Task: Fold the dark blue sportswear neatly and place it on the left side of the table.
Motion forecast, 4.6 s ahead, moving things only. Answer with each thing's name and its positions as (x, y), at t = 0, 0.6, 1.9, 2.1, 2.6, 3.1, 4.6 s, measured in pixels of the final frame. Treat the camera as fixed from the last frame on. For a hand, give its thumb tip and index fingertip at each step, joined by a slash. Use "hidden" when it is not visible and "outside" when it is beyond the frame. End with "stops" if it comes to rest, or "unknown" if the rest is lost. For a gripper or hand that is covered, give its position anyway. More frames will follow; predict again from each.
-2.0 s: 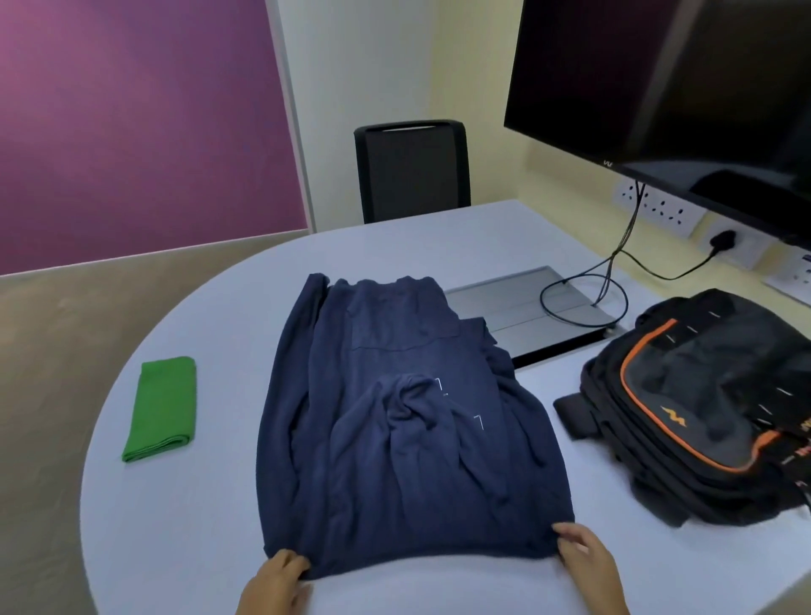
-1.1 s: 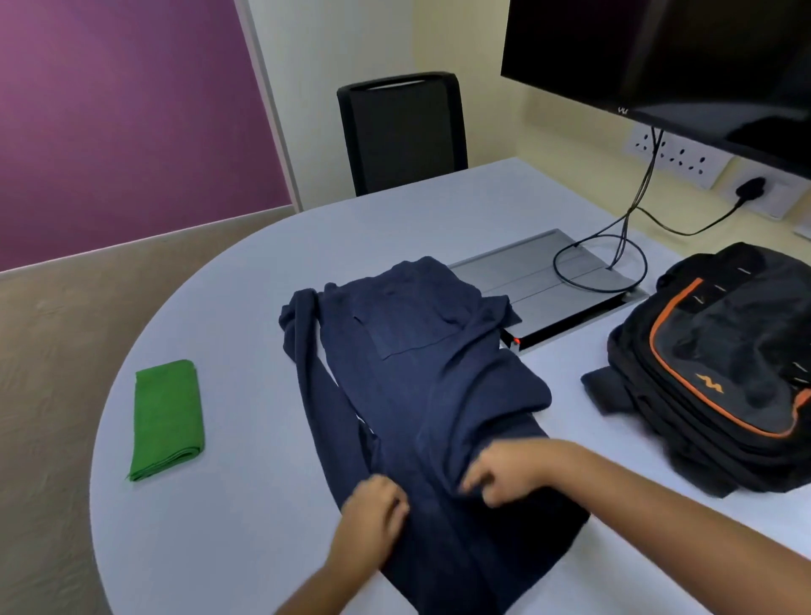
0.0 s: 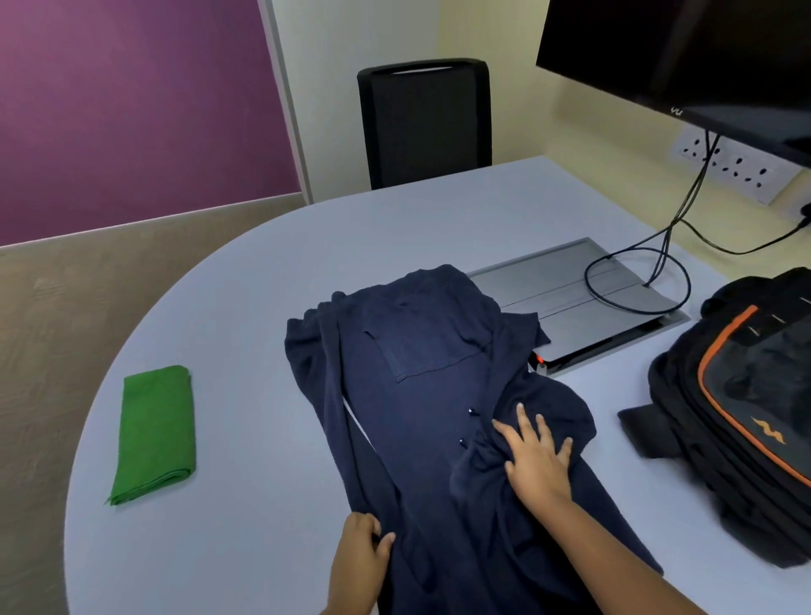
dark blue hooded sweatshirt: (437, 450) (468, 470) (499, 490) (495, 493) (488, 482) (472, 472) (470, 472)
left hand: (391, 531)/(378, 539) (423, 553)/(426, 568) (457, 521)/(477, 533) (463, 549)/(481, 552) (428, 474)/(422, 482) (432, 485)/(426, 495) (325, 417)/(325, 434)
right hand: (506, 458)/(494, 415) (514, 431)/(524, 433) (457, 600)/(442, 520) (477, 603)/(440, 545) (464, 515)/(463, 547) (422, 440)/(447, 436) (545, 372)/(535, 382)

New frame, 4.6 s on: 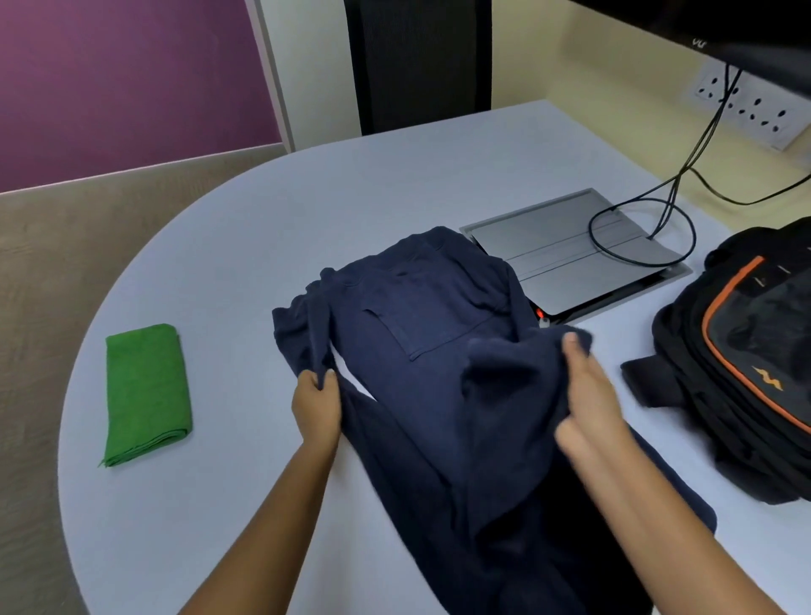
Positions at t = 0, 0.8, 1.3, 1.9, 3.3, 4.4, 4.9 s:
dark blue hooded sweatshirt: (482, 425) (497, 463) (499, 466) (516, 480) (486, 455) (426, 425) (496, 353)
left hand: (327, 374)/(329, 391) (412, 422)/(372, 419) (345, 369)/(349, 378) (305, 310)/(290, 309) (452, 444)/(448, 429) (464, 590)/(456, 517) (444, 314)/(427, 308)
right hand: (563, 322)/(549, 334) (568, 393)/(554, 391) (596, 397)/(599, 374) (419, 501)/(434, 412) (716, 528)/(698, 482) (640, 546)/(603, 498) (782, 215)/(751, 187)

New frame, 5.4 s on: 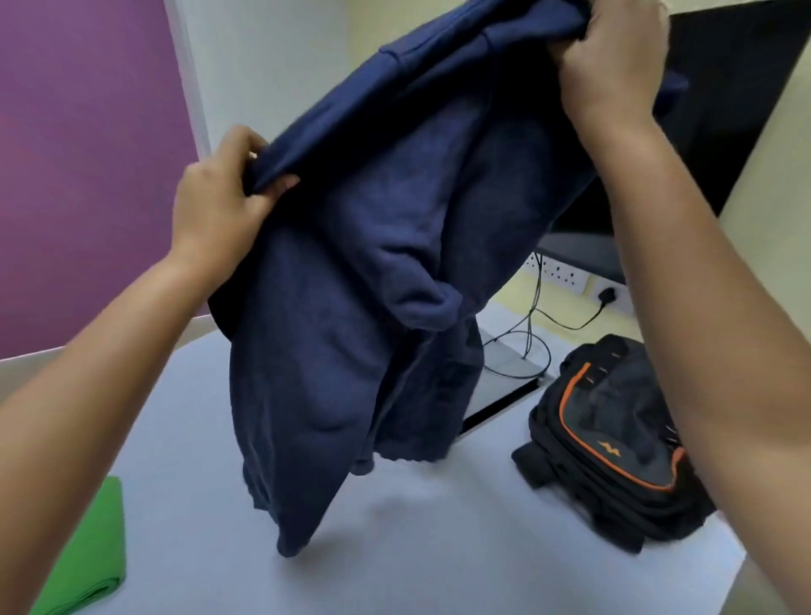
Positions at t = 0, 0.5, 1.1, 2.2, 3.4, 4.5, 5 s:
dark blue hooded sweatshirt: (387, 254) (396, 276) (325, 218) (372, 529) (377, 516) (394, 530) (392, 527)
left hand: (288, 176)/(259, 165) (280, 167)/(264, 165) (212, 121)/(207, 119) outside (249, 588)/(233, 587) (315, 408)/(313, 421) (320, 392)/(323, 392)
right hand: (559, 16)/(552, 13) (597, 12)/outside (463, 91)/(447, 63) (496, 586)/(468, 548) (451, 539)/(456, 514) (468, 541)/(467, 507) (408, 507)/(418, 485)

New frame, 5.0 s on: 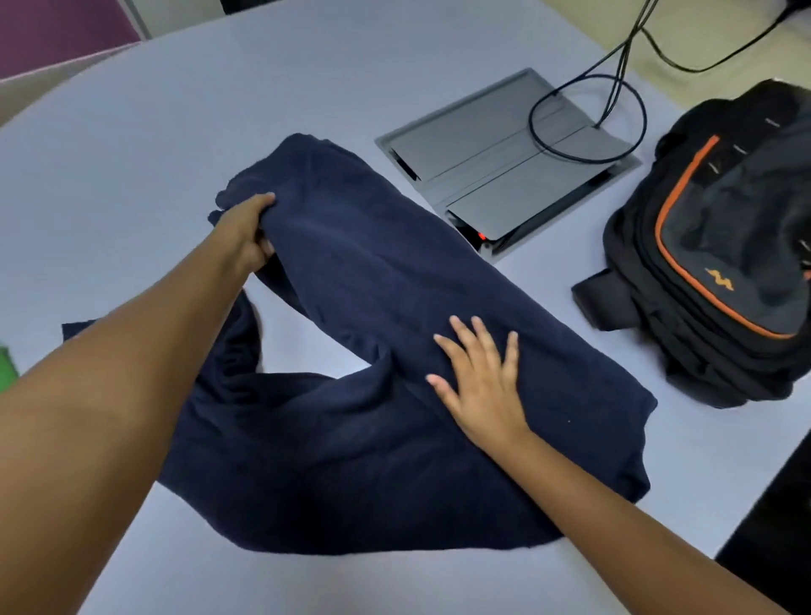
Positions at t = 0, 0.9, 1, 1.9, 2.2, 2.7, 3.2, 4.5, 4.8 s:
dark blue hooded sweatshirt: (405, 380) (389, 369) (392, 371) (403, 404) (408, 409) (418, 433) (408, 426) (425, 416) (426, 421)
left hand: (275, 198)/(281, 198) (211, 225)/(183, 199) (214, 238)/(185, 221) (183, 502)/(164, 489) (238, 460)/(270, 458) (177, 467)/(211, 434) (97, 314)/(129, 305) (220, 443)/(261, 420) (164, 440)/(207, 419)
right hand: (430, 371)/(442, 336) (364, 366)/(329, 330) (354, 370)/(334, 338) (467, 454)/(475, 399) (471, 463)/(480, 412) (335, 526)/(336, 432) (419, 417)/(367, 353) (438, 572)/(394, 537) (403, 604)/(386, 543)

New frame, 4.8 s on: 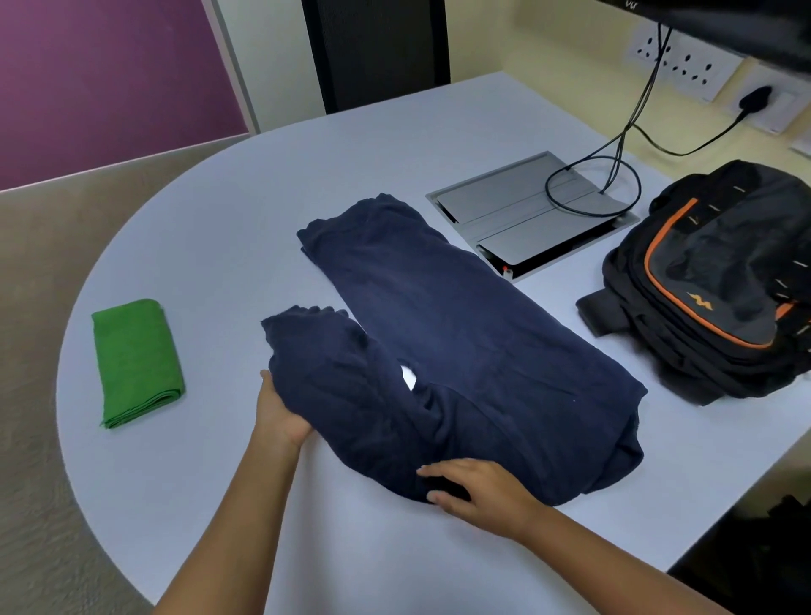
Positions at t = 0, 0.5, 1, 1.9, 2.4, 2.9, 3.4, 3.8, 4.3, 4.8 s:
dark blue hooded sweatshirt: (454, 370) (445, 373) (446, 371) (488, 336) (479, 338) (491, 356) (478, 349) (473, 347) (464, 374) (457, 371)
left hand: (271, 363)/(301, 353) (225, 361)/(213, 342) (209, 352)/(161, 338) (424, 257)/(419, 265) (448, 375)/(414, 340) (482, 424)/(443, 387) (384, 325)/(378, 337) (372, 307)/(373, 315) (339, 405)/(340, 437) (331, 288)/(344, 314)
right hand: (428, 493)/(416, 467) (477, 436)/(479, 410) (495, 418)/(501, 403) (518, 374)/(520, 362) (524, 395)/(522, 384) (570, 393)/(563, 379) (509, 369)/(525, 332) (509, 367)/(523, 336) (517, 383)/(518, 347) (519, 382)/(520, 346)

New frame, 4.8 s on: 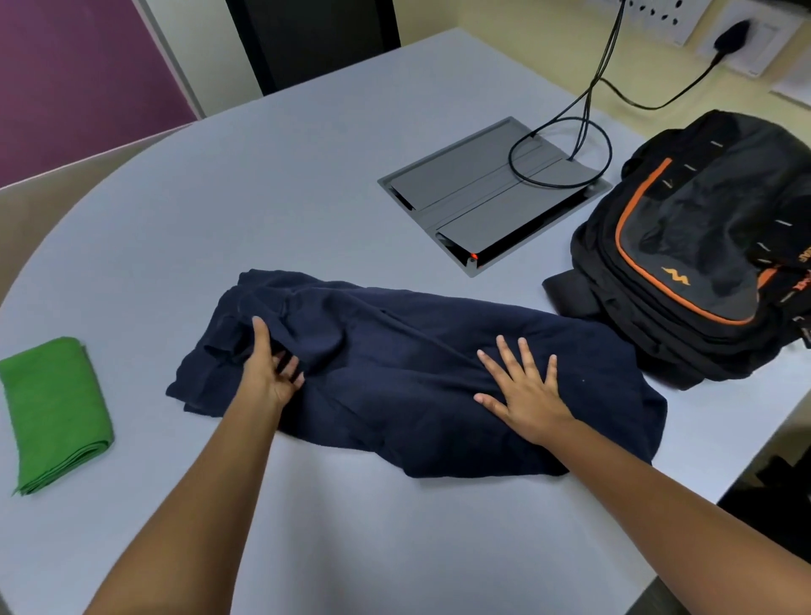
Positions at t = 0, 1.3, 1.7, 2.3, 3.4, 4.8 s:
dark blue hooded sweatshirt: (418, 380) (416, 373) (416, 373) (418, 370) (395, 373) (380, 374)
left hand: (260, 309)/(287, 330) (398, 386)/(393, 340) (338, 353)/(322, 315) (542, 456)/(514, 383) (513, 465)/(477, 418) (524, 468)/(488, 427)
right hand: (480, 394)/(483, 347) (474, 393)/(482, 348) (469, 397)/(476, 344) (589, 407)/(641, 381) (472, 388)/(476, 362) (530, 352)/(546, 316)

